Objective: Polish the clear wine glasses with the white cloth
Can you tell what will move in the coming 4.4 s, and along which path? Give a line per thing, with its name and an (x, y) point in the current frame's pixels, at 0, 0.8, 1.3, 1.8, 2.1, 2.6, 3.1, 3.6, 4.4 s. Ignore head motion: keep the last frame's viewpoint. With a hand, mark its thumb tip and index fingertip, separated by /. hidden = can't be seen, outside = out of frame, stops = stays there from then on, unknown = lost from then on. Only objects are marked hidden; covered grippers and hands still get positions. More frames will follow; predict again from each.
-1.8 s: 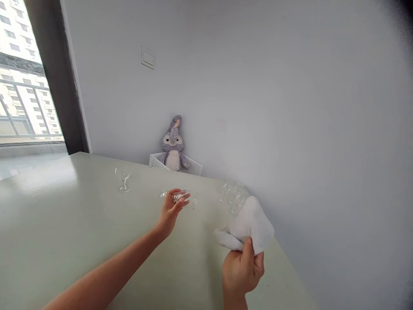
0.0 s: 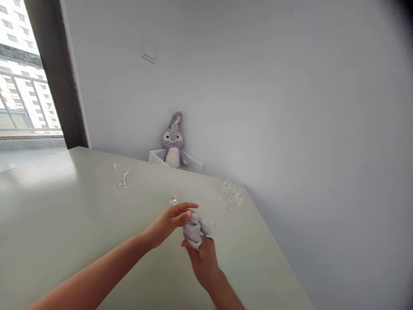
white cloth: (197, 229) (198, 236) (230, 222) (199, 211) (197, 202) (189, 211) (177, 240) stops
clear wine glass: (187, 216) (198, 222) (187, 219) (195, 216) (194, 205) (186, 186) (203, 192) (227, 195) (222, 199)
left hand: (190, 214)/(199, 208) (191, 225)/(194, 218) (180, 223)/(176, 228) (184, 224)/(183, 227) (185, 214)/(186, 213) (181, 197)/(180, 198) (197, 204)/(198, 204) (156, 195)/(154, 192) (131, 190)/(128, 189)
right hand: (194, 237)/(185, 239) (213, 225)/(199, 233) (231, 241)/(222, 236) (198, 217)/(195, 209) (208, 202)/(198, 200) (185, 225)/(179, 221) (191, 208)/(189, 210) (220, 205)/(218, 209) (211, 216)/(212, 212)

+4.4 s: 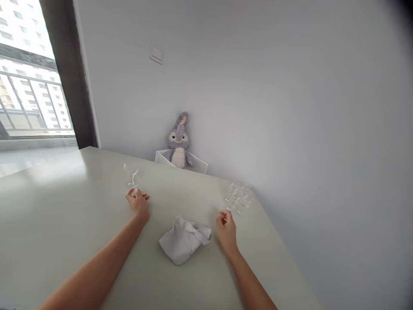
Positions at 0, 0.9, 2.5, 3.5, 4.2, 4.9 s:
white cloth: (183, 239) (187, 227) (191, 220) (187, 228) (188, 224) (189, 230)
clear wine glass: (132, 176) (131, 176) (182, 207) (183, 208) (180, 213) (187, 210)
left hand: (139, 190)/(136, 189) (118, 181)/(125, 181) (186, 214)/(189, 207) (186, 216)/(191, 204) (183, 205)/(190, 208) (187, 215)/(192, 206)
right hand: (219, 218)/(219, 214) (186, 237)/(182, 243) (184, 229)/(183, 217) (192, 221)/(187, 223) (183, 229)/(181, 226) (195, 219)/(190, 222)

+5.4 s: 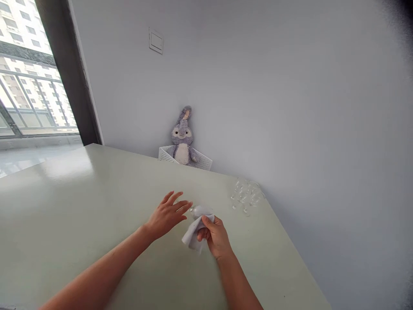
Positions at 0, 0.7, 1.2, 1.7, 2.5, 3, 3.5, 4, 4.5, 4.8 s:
white cloth: (197, 229) (216, 204) (207, 209) (192, 216) (184, 223) (175, 256) (175, 256) (175, 256) (175, 256) (170, 254)
clear wine glass: (196, 212) (189, 201) (203, 221) (199, 205) (167, 203) (176, 198) (224, 214) (252, 208) (247, 207) (247, 207)
left hand: (186, 214)/(192, 206) (177, 205)/(178, 211) (190, 222)/(193, 218) (187, 214)/(190, 212) (178, 201)/(185, 202) (183, 207)/(188, 207) (194, 228)/(198, 205) (191, 227)/(197, 213) (179, 247)/(188, 228) (181, 233)/(181, 233)
right hand: (204, 214)/(201, 221) (211, 216)/(210, 204) (213, 209)/(207, 210) (196, 218)/(189, 213) (191, 220)/(184, 223) (188, 226)/(187, 217) (214, 219)/(214, 214) (245, 213)/(246, 211) (244, 224)/(245, 221) (189, 257)/(191, 250)

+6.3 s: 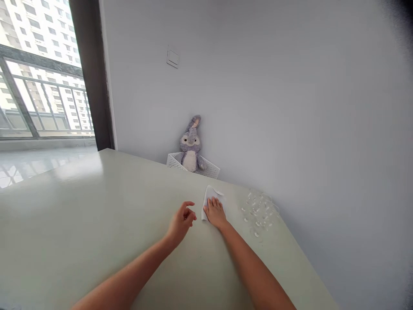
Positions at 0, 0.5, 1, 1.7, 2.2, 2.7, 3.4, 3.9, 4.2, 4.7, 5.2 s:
white cloth: (212, 204) (140, 227) (223, 285) (196, 284) stops
clear wine glass: (248, 212) (248, 212) (248, 212) (238, 220) (204, 209) (155, 189) stops
clear wine glass: hidden hidden hidden hidden (250, 207) (186, 187) (161, 180) stops
clear wine glass: hidden hidden hidden hidden hidden hidden hidden (251, 201) (220, 192) (176, 180) (173, 183)
left hand: (193, 214)/(195, 208) (217, 247)/(226, 236) (205, 260)/(206, 258) (215, 231)/(215, 221) (204, 218)/(203, 214) (160, 196)/(158, 194) (156, 197)/(153, 190) (149, 198)/(138, 191) (149, 198)/(141, 192) (155, 198)/(149, 190) (144, 195)/(135, 188)
right hand: (205, 207)/(209, 199) (125, 241)/(131, 219) (249, 262)/(244, 252) (238, 230)/(236, 221) (238, 211)/(241, 208) (181, 196)/(181, 193) (195, 200)/(197, 194) (243, 206)/(247, 202) unknown

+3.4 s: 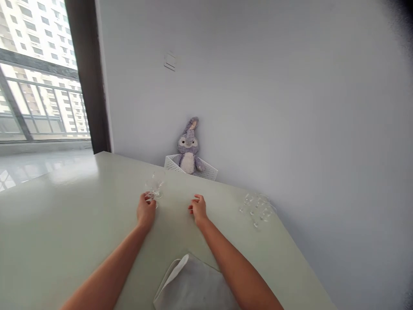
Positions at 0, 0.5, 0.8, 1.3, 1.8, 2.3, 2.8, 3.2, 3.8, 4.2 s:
clear wine glass: (260, 216) (260, 216) (260, 216) (260, 216) (260, 216) (240, 214) (173, 194) (167, 197) stops
clear wine glass: hidden (249, 202) (218, 194) (173, 183) stops
clear wine glass: hidden hidden hidden hidden (261, 205) (261, 205) (261, 205) (261, 205) (258, 205) (188, 209)
left hand: (153, 200)/(150, 193) (145, 201)/(135, 195) (146, 202)/(138, 195) (152, 201)/(145, 194) (141, 199)/(131, 192) (140, 200)/(133, 194) (141, 200)/(135, 194) (141, 201)/(135, 194) (141, 200)/(135, 194) (137, 200)/(130, 195)
right hand: (192, 202)/(195, 196) (241, 208)/(245, 204) unknown

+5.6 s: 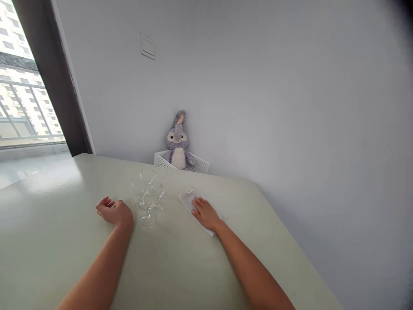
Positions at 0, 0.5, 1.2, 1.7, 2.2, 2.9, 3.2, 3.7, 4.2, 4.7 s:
white cloth: (199, 211) (232, 201) (246, 228) (215, 232) (216, 233) (216, 234) (216, 235) (214, 240) stops
clear wine glass: (146, 208) (146, 208) (146, 208) (146, 208) (146, 208) (148, 208) (147, 206) (179, 212) (187, 233) (187, 233)
left hand: (118, 203)/(108, 198) (119, 202)/(108, 198) (119, 202)/(109, 197) (119, 203)/(109, 199) (119, 205)/(108, 205) (140, 208)/(146, 206) (140, 211)/(145, 209) (176, 209)/(177, 212) (190, 219)/(194, 223) (189, 219)/(194, 223)
right hand: (193, 211)/(192, 201) (227, 202)/(229, 195) (237, 228)/(237, 216) (206, 234)/(205, 221) (206, 235)/(205, 223) (207, 237)/(206, 224) (206, 239)/(205, 225) (207, 223)/(204, 220) (202, 225)/(202, 213) (202, 225)/(202, 213)

